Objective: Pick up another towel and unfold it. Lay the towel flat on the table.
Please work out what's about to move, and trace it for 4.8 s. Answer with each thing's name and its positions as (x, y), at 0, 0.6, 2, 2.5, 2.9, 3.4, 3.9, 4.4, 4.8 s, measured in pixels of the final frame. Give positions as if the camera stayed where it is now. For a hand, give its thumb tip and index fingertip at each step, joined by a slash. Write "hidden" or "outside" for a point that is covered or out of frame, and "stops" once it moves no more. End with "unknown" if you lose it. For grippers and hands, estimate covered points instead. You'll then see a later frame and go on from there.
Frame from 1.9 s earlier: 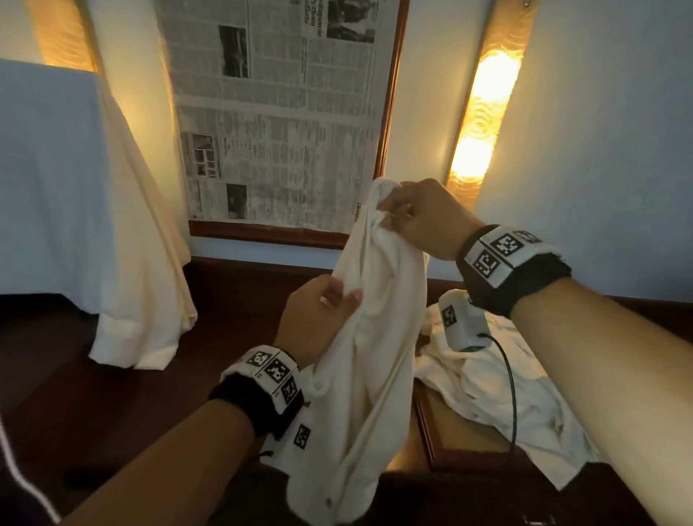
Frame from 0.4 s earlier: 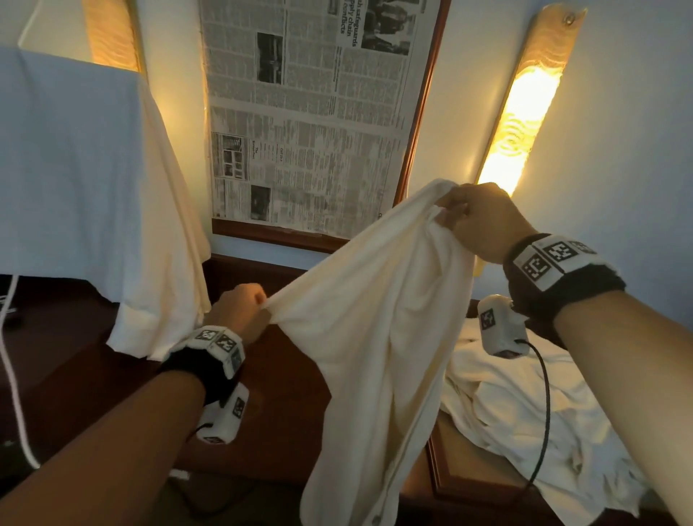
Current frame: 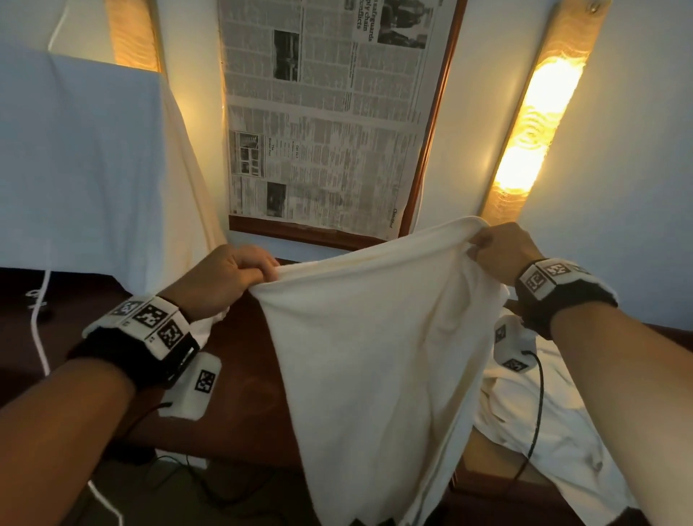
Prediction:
white towel with gold hotel lettering: (379, 363) (350, 376) hidden hidden (308, 380) (309, 393) (312, 388) (311, 380) (314, 376)
left hand: (262, 276)/(274, 287) (239, 235)/(238, 236) unknown
right hand: (476, 246)/(470, 249) (450, 298)/(444, 297) unknown

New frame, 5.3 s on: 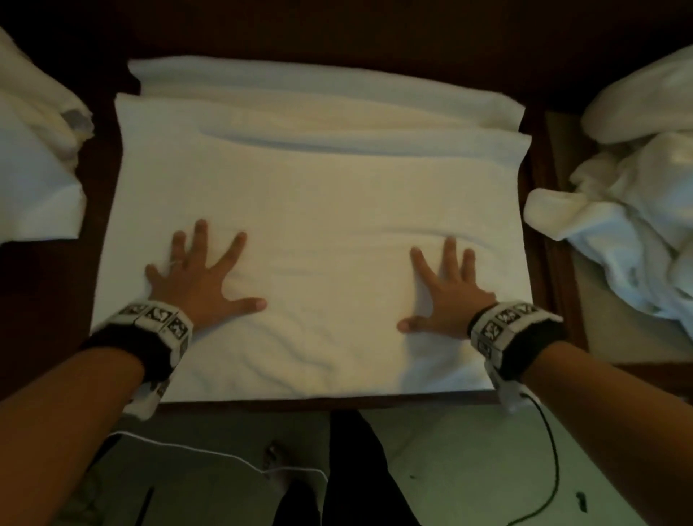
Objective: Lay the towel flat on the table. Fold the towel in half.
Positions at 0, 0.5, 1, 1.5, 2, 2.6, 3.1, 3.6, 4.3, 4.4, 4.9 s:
white towel with gold hotel lettering: (319, 233) (312, 224) (306, 262) (316, 274) (320, 275) (326, 214) (312, 227) (304, 276) (289, 267) (286, 269) (300, 313)
left hand: (266, 301)/(239, 232) (243, 345)/(219, 275) (153, 458)/(200, 383) (123, 434)/(155, 401) (98, 345)/(117, 360) (144, 188)/(156, 197) (207, 308)/(182, 265) (273, 364)/(270, 306) (241, 341)/(217, 292) (242, 342)/(216, 290) (228, 395)/(207, 342)
right hand: (398, 327)/(416, 249) (408, 357)/(424, 286) (468, 415)/(437, 365) (510, 413)/(490, 403) (520, 339)/(506, 339) (506, 204)/(497, 209) (420, 297)/(441, 255) (317, 368)/(326, 311) (436, 295)/(455, 253) (430, 299)/(450, 256) (420, 372)/(428, 335)

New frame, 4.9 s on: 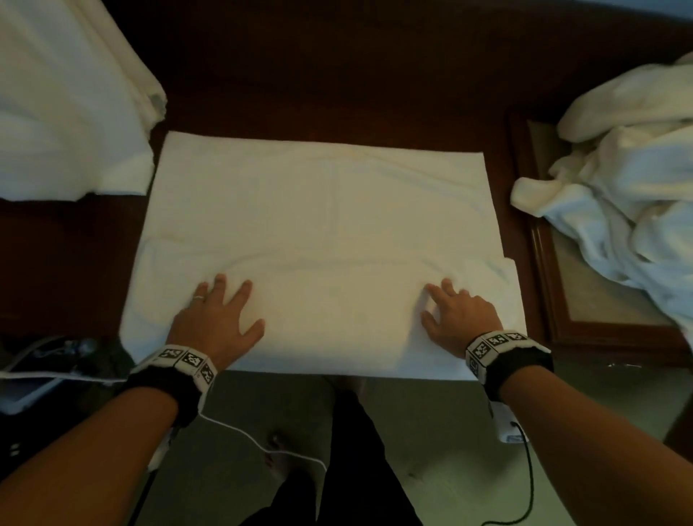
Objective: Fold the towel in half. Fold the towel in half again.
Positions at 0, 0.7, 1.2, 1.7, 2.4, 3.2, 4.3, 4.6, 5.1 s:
white towel with gold hotel lettering: (325, 258) (329, 255) (344, 220) (355, 208) (337, 247) (339, 221) (328, 224) (330, 225) (334, 223)
left hand: (262, 321)/(246, 280) (243, 167)/(243, 144) (249, 131)/(249, 120) (259, 114)/(244, 111) (273, 296)/(289, 262) (274, 276)/(285, 252) (284, 263)/(277, 229) (355, 259)/(344, 226) (401, 261)/(392, 225)
right hand: (422, 312)/(430, 286) (443, 174)/(430, 153) (456, 128)/(457, 116) (505, 124)/(493, 119) (454, 295)/(437, 256) (461, 285)/(441, 248) (434, 284)/(418, 260) (513, 290)/(505, 283) (485, 263)/(495, 249)

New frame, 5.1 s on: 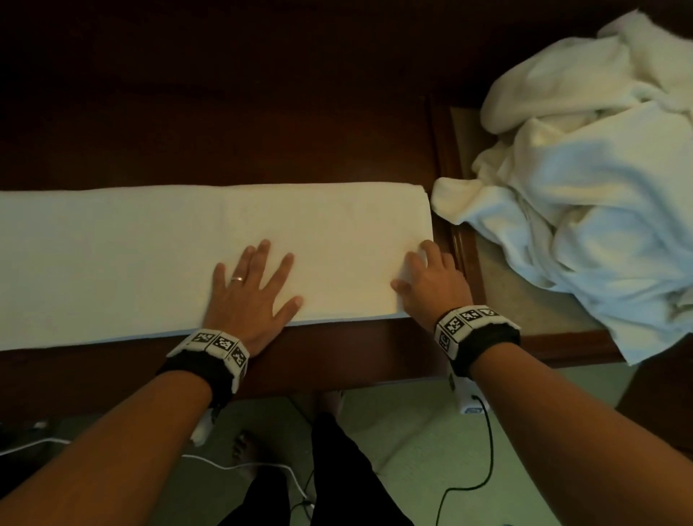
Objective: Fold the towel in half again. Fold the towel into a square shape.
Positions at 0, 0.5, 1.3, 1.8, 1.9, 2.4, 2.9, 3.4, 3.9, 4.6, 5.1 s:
white towel with gold hotel lettering: (211, 260) (226, 257) (208, 255) (206, 257) (208, 258) (227, 254) (352, 172) (322, 229) (342, 220) (334, 228) (333, 233)
left hand: (296, 297)/(286, 252) (153, 288)/(131, 250) (164, 269)/(148, 224) (216, 276)/(203, 251) (237, 277)/(225, 251) (251, 278)/(235, 247) (263, 271)/(255, 247) (226, 300)/(235, 268) (302, 289)/(316, 262) (252, 295)/(269, 279) (281, 254)/(248, 244)
right hand: (398, 285)/(412, 265) (285, 292)/(288, 252) (222, 283)/(232, 240) (397, 251)/(429, 230) (399, 252)/(427, 246) (404, 236)/(416, 228) (463, 29)/(468, 2) (319, 305)/(304, 278) (389, 304)/(393, 283) (369, 331)/(368, 314) (372, 287)/(395, 286)

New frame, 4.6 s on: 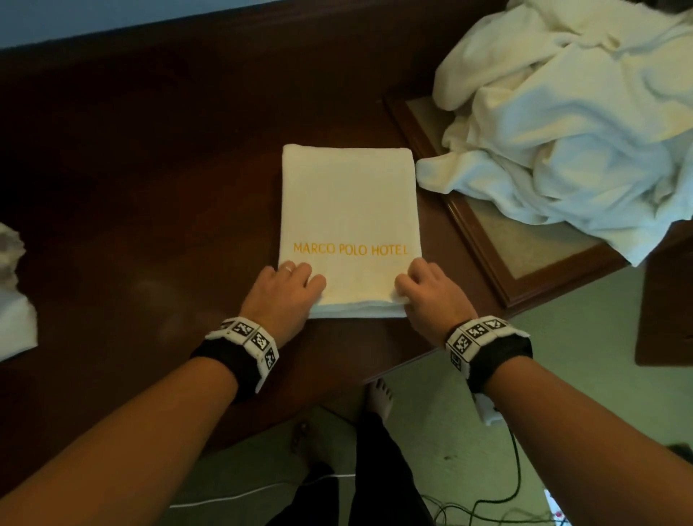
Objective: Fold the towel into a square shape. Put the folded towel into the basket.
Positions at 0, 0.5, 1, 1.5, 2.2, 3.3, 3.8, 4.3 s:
white towel with gold hotel lettering: (350, 228) (349, 233) (352, 235) (438, 182) outside outside outside outside
left hand: (298, 309)/(309, 290) (312, 265)/(279, 267) (322, 266)/(308, 261) (396, 162)/(363, 145) outside outside outside outside
right hand: (408, 306)/(403, 291) (398, 268)/(416, 262) (385, 267)/(392, 260) (486, 191)/(500, 175) outside outside outside outside

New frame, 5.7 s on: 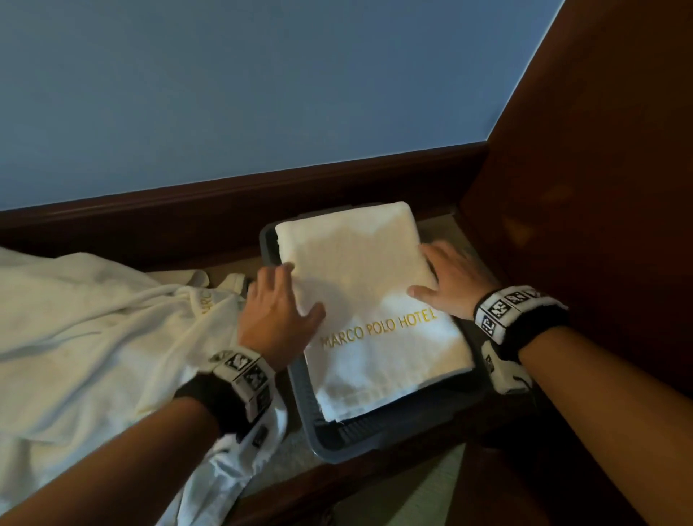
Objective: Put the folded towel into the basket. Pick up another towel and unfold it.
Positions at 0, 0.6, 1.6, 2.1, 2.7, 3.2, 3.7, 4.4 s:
white towel with gold hotel lettering: (368, 306) (367, 303) (349, 316) stops
crumpled white towel: (108, 358) (108, 358) (108, 358) (131, 371) (113, 372) (69, 342) outside hidden
left hand: (324, 302)/(292, 265) (327, 288)/(304, 241) (227, 318)/(219, 309) (42, 336)/(58, 322) outside outside unknown
right hand: (408, 290)/(418, 248) (384, 285)/(373, 239) (297, 319)/(306, 310) (192, 359)/(225, 356) (140, 324)/(151, 310) outside unknown

